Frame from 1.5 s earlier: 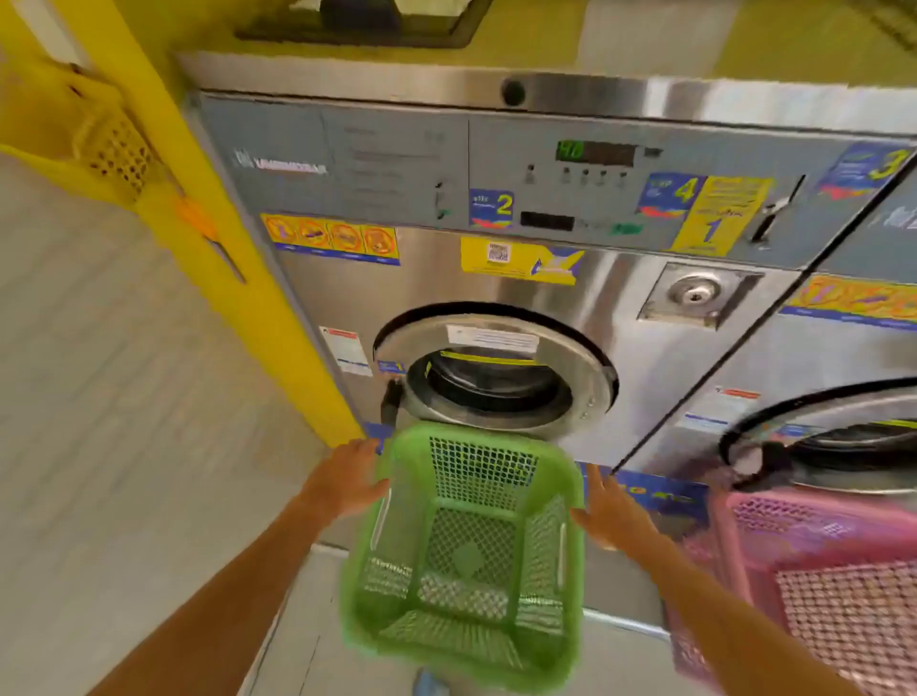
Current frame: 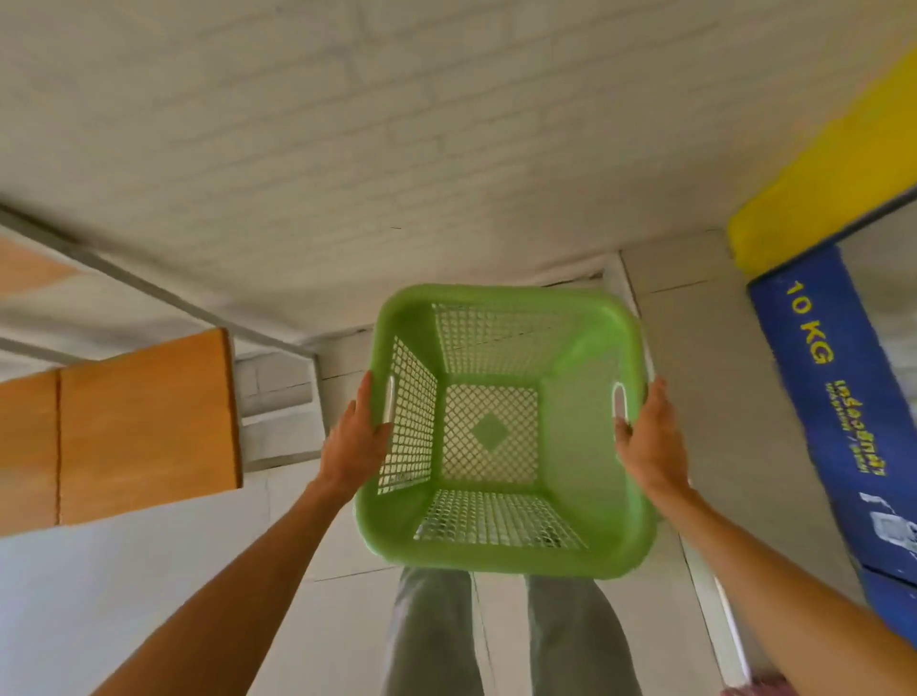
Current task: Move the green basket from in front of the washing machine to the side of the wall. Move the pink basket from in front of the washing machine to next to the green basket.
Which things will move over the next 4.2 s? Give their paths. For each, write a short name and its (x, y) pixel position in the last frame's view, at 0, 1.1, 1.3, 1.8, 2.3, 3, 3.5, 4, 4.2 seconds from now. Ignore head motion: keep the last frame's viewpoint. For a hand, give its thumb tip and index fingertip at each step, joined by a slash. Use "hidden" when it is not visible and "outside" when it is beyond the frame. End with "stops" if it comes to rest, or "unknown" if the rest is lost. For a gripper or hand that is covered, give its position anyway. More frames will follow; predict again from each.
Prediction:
green plastic laundry basket: (499, 431) (357, 389) (354, 389) (359, 388) (341, 391) stops
left hand: (389, 422)/(370, 366) (246, 421)/(231, 382) (248, 416)/(231, 379) (257, 420)/(241, 380) (150, 412)/(152, 363) (491, 678)/(526, 547) outside outside outside
right hand: (617, 420)/(653, 373) (427, 371)/(433, 353) (422, 370)/(428, 352) (416, 366)/(424, 349) (299, 372)/(342, 350) outside outside outside outside

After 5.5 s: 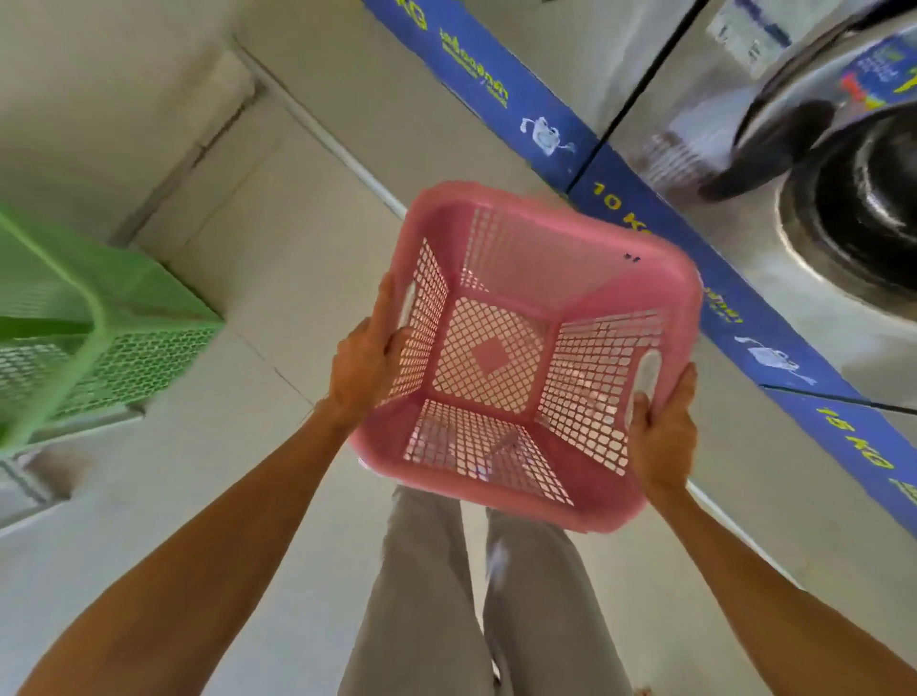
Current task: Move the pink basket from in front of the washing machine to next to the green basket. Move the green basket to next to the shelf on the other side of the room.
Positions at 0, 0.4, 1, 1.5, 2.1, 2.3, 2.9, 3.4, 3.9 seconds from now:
pink plastic laundry basket: (513, 356) (354, 302) (197, 214) (196, 162) (183, 148) (176, 142) (121, 137) stops
left hand: (407, 323)/(384, 275) (142, 325)/(73, 282) outside (51, 197)/(43, 205) (97, 224)/(83, 214) (91, 211)/(81, 204) outside outside outside
right hand: (645, 394)/(698, 370) (435, 256)/(467, 202) (201, 76)/(210, 26) (199, 37)/(212, 26) (214, 55)/(215, 37) (223, 53)/(220, 37) (60, 148)/(39, 106) outside (16, 263)/outside

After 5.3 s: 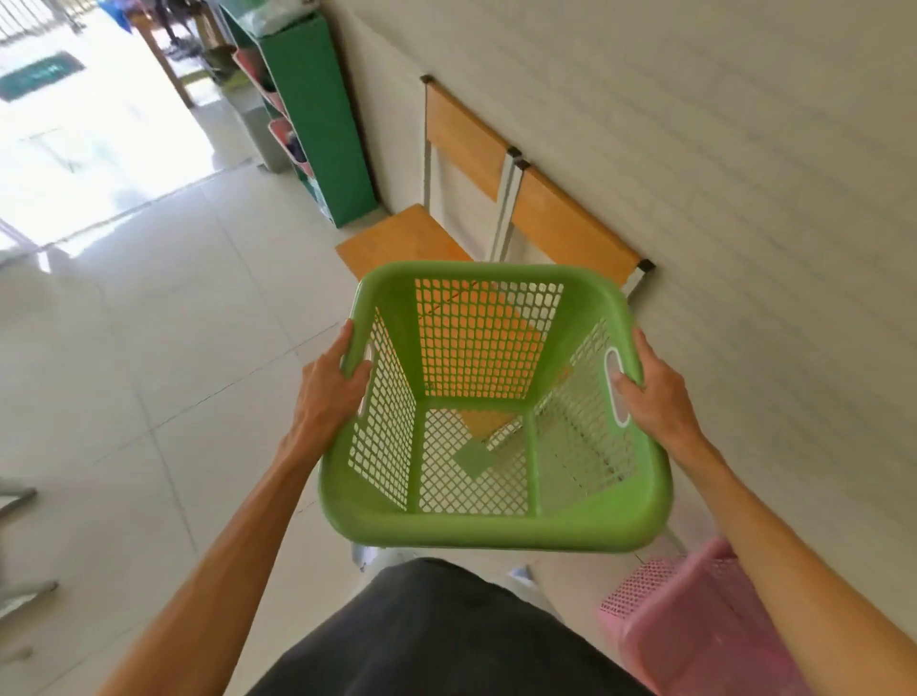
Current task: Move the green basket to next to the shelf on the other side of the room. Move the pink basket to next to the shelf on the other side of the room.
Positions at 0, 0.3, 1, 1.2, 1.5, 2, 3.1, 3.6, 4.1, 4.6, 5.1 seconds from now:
green plastic laundry basket: (487, 419) (321, 375) (115, 321) (98, 288) (68, 242) (83, 167) (288, 179) (337, 202) (356, 201) stops
left hand: (367, 356)/(347, 315) (164, 341)/(132, 305) outside outside outside outside (248, 125)/(267, 105) (297, 158)/(317, 140) (318, 159)/(338, 141) (314, 146)/(330, 135) (272, 59)/(299, 51)
right hand: (616, 371)/(637, 325) (425, 303)/(436, 250) (186, 233)/(187, 192) (161, 204)/(165, 168) (128, 165)/(131, 130) (136, 113)/(148, 84) (300, 192)/(331, 179) (347, 218)/(372, 206) (367, 214)/(390, 204) (353, 190)/(374, 191) (294, 89)/(312, 110)

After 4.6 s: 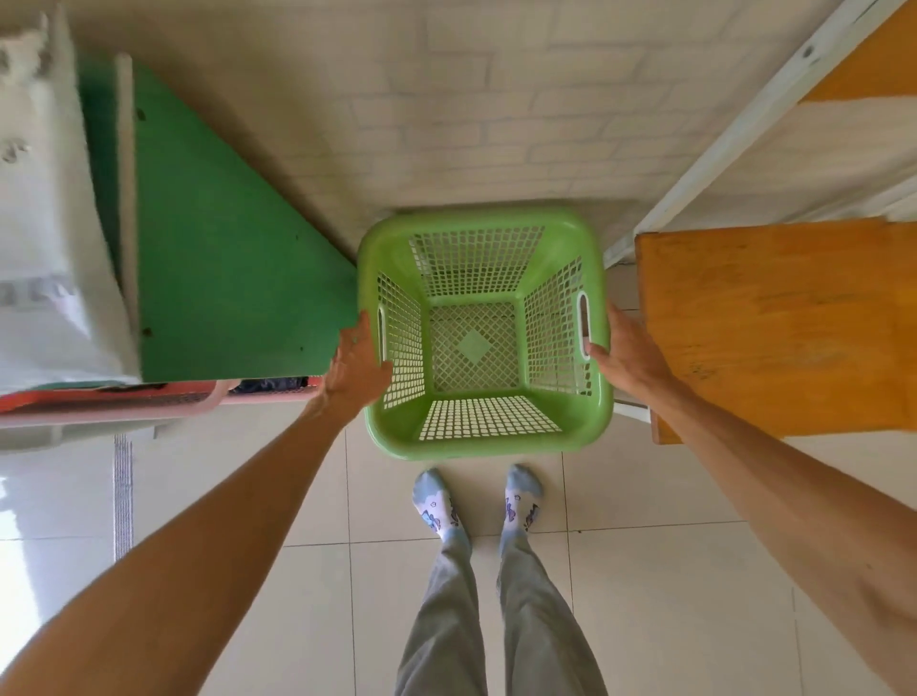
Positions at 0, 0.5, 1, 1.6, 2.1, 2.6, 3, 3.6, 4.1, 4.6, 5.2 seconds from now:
left hand: (390, 363)/(370, 311) (478, 431)/(418, 283) outside outside outside outside outside outside outside outside outside
right hand: (581, 348)/(598, 307) (784, 433)/(791, 393) outside outside outside outside outside outside outside outside outside

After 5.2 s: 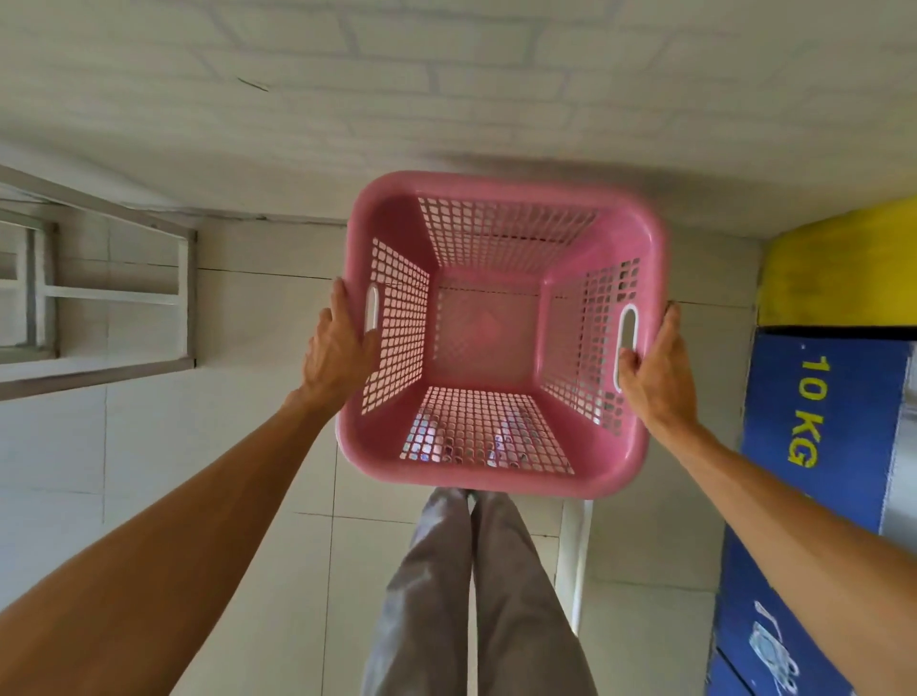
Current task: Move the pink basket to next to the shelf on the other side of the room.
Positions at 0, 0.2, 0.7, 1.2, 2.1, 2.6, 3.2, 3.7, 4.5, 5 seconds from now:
pink plastic laundry basket: (496, 333) (494, 335) (364, 420) outside outside outside outside outside outside outside
left hand: (372, 328)/(339, 283) (357, 324)/(326, 276) outside unknown
right hand: (626, 349)/(666, 305) (632, 343)/(677, 304) (706, 355)/(779, 208) unknown

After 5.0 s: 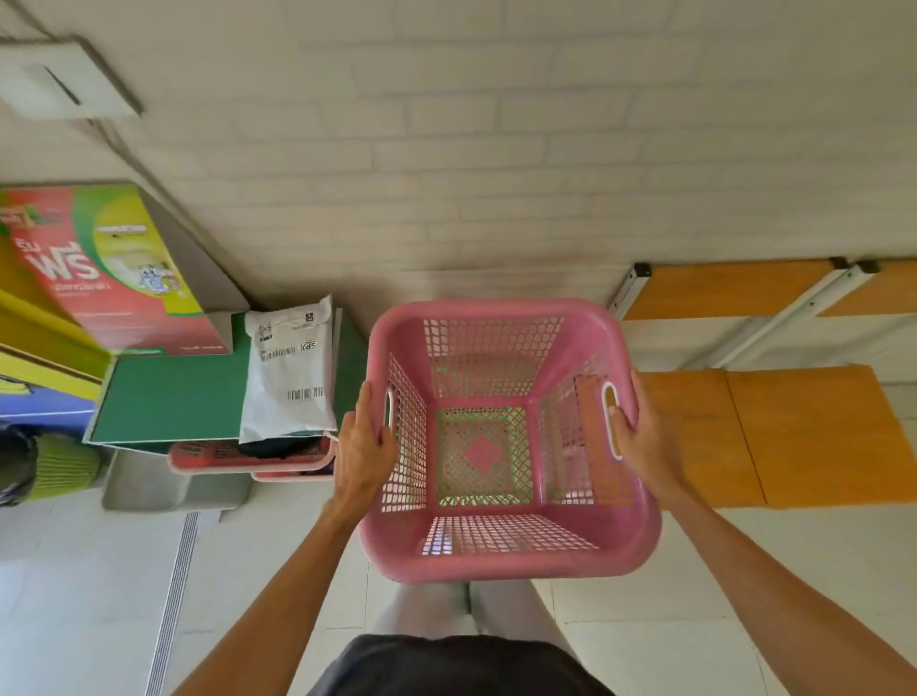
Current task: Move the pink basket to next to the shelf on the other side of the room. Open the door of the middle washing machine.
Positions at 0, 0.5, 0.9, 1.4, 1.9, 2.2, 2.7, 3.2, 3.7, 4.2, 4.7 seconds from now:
pink plastic laundry basket: (502, 442) (495, 434) (483, 442) (482, 447) (482, 446) (485, 443) (485, 443) (485, 443) (485, 443) hidden hidden
left hand: (383, 431)/(366, 383) (394, 424)/(379, 387) (402, 431)/(390, 400) (411, 434)/(399, 407) (415, 436)/(401, 409) (415, 430)/(396, 406) (427, 383)/(412, 355) (473, 319)/(460, 280) (802, 419)/(796, 368) outside outside
right hand: (612, 406)/(628, 366) (577, 404)/(598, 365) (552, 418)/(569, 389) (545, 426)/(558, 397) (544, 430)/(556, 400) (548, 430)/(560, 409) (549, 399)/(558, 381) (629, 351)/(647, 342) outside outside outside

